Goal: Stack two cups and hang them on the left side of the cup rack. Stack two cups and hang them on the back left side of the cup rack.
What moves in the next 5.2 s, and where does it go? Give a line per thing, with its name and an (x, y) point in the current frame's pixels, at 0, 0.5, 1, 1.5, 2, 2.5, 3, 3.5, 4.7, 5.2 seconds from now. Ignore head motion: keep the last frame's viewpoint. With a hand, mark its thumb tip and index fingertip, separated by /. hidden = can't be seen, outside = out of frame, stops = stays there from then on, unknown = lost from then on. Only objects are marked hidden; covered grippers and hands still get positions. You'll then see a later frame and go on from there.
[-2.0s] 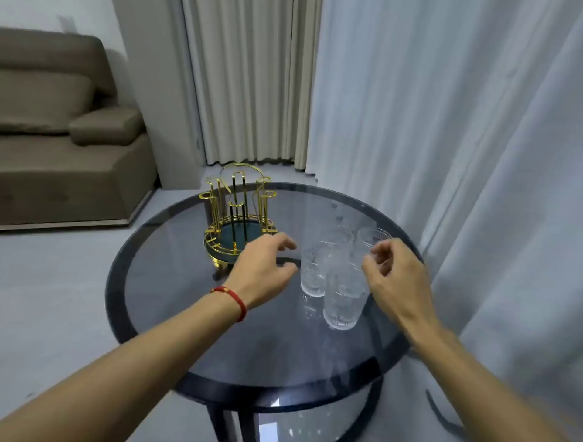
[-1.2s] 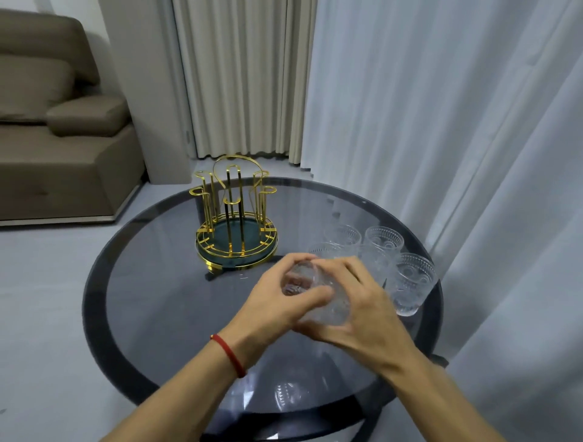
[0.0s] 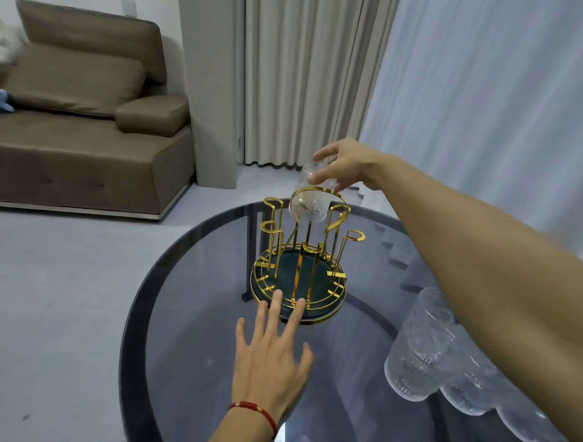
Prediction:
clear ribbed glass cup: (312, 191) (304, 218) stops
clear ribbed glass cup: (419, 363) (419, 363) (419, 363) (419, 363) (418, 364) (384, 352) (414, 248) (279, 168) (269, 224) (273, 225)
left hand: (311, 340)/(300, 296) (309, 340)/(300, 295) (308, 339)/(300, 295) (342, 350)/(332, 303) (417, 376)/(394, 328) (381, 338)/(359, 307) (311, 335)/(300, 296) (309, 341)/(300, 297) (305, 340)/(300, 298) (336, 344)/(325, 301)
right hand: (310, 182)/(312, 160) (308, 215)/(294, 193) (355, 187)/(348, 182) (413, 364)/(443, 334) (402, 379)/(434, 323) (395, 346)/(395, 299) (436, 238)/(453, 220) (273, 138)/(300, 125) (268, 210)/(276, 186) (388, 337)/(380, 308)

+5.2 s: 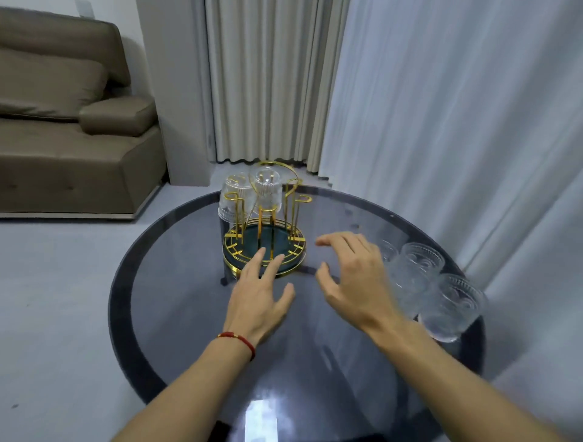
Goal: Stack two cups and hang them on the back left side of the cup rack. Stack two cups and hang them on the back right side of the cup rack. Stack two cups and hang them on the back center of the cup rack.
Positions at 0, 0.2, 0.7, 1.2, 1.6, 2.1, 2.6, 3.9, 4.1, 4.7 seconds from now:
clear ribbed glass cup: (451, 308) (451, 308) (455, 310) (386, 313) (352, 273) (330, 160) (302, 174) (297, 198) stops
left hand: (291, 283)/(282, 253) (312, 290)/(305, 262) (366, 312)/(360, 284) (406, 312)/(375, 274) (314, 256)/(326, 257) (284, 289)/(268, 255) (284, 289)/(269, 254) (286, 291)/(279, 255) (315, 296)/(312, 255) (369, 306)/(353, 273)
right hand: (325, 264)/(319, 245) (388, 303)/(386, 281) (431, 312)/(482, 289) (362, 343)/(380, 267) (363, 266)/(373, 245) (327, 145)/(352, 132) (294, 169)/(312, 146) (374, 227)/(367, 214) (393, 287)/(411, 262) (384, 302)/(424, 262)

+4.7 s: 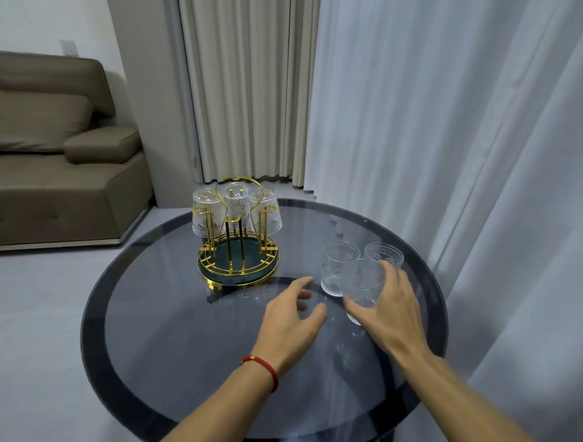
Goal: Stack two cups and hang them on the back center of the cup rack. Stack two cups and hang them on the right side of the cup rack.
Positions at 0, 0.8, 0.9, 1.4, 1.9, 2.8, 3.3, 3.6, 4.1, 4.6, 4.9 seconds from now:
clear ribbed glass cup: (363, 290) (283, 262) (271, 234) (204, 189) (204, 216) (205, 230) stops
clear ribbed glass cup: (383, 261) (383, 261) (383, 261) (383, 261) (383, 261) (383, 261) (383, 261) (380, 269) (365, 250) (274, 257) (278, 199)
left hand: (325, 302)/(312, 272) (239, 262)/(250, 265) (246, 287)/(237, 270) (250, 300)/(235, 266) (249, 298)/(233, 267) (254, 299)/(259, 277) (293, 298)/(298, 270) (299, 298)/(301, 272) (308, 271)/(295, 259) (251, 246)/(258, 253) (257, 295)/(246, 264)
right hand: (344, 298)/(380, 258) (281, 252)/(302, 232) (270, 223)/(292, 201) (188, 177)/(208, 148) (186, 206)/(200, 183) (221, 212)/(230, 208) (372, 284)/(416, 267) (364, 281)/(394, 268) (350, 271)/(378, 241) (282, 257)/(300, 230) (282, 190)/(305, 169)

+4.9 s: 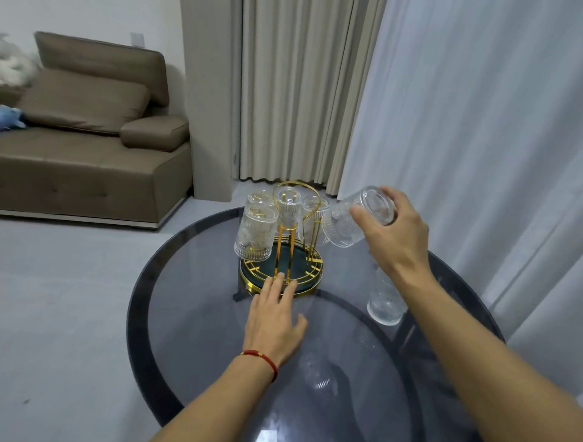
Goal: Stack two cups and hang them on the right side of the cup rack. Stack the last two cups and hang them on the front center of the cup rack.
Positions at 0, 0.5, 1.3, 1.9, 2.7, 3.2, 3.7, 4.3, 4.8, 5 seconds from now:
clear ribbed glass cup: (357, 217) (318, 226) (317, 246) (317, 246) (317, 246) (317, 246) (317, 246) (317, 246) (325, 238) (325, 240)
clear ribbed glass cup: (387, 299) (387, 299) (387, 299) (378, 296) (299, 227) (285, 239) (285, 247) stops
left hand: (303, 310)/(294, 274) (301, 313)/(293, 274) (311, 308)/(316, 280) (360, 304)/(335, 277) (290, 307)/(284, 277) (293, 321)/(285, 278) (298, 316)/(288, 275) (300, 309)/(293, 275) stops
right hand: (354, 205)/(378, 185) (314, 214)/(337, 194) (380, 271)/(411, 254) (363, 321)/(385, 282) (290, 228)/(314, 193) (272, 229)/(293, 205) (269, 233)/(288, 214) (316, 238)/(332, 210) (319, 229)/(327, 206) (319, 230)/(320, 213)

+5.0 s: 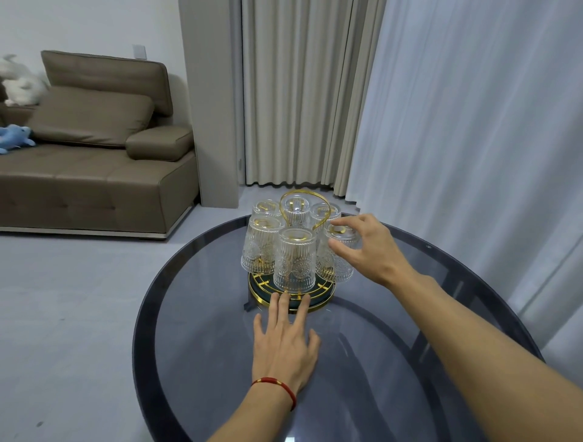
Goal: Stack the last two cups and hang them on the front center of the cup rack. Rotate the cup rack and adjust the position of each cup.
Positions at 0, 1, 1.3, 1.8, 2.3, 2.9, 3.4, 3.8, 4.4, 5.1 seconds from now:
right hand: (330, 240)/(330, 222) (341, 245)/(343, 233) (343, 244)/(346, 233) (342, 195)/(332, 199) (334, 182)/(320, 209) (340, 190)/(328, 209) (338, 189)/(329, 210) (337, 182)/(328, 196) (291, 162)/(291, 207) (288, 161)/(296, 189)

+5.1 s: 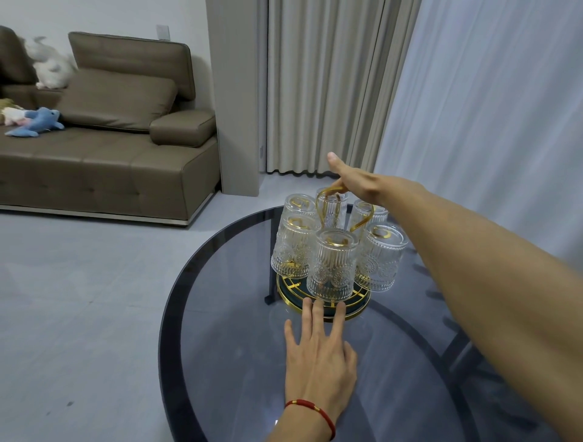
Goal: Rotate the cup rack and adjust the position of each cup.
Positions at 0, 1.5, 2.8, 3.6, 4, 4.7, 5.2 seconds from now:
right hand: (328, 154)/(331, 184) (309, 185)/(307, 202) (315, 164)/(309, 190) (330, 164)/(329, 191) (328, 165)/(328, 192) (313, 197)/(329, 210) (318, 203)/(319, 218)

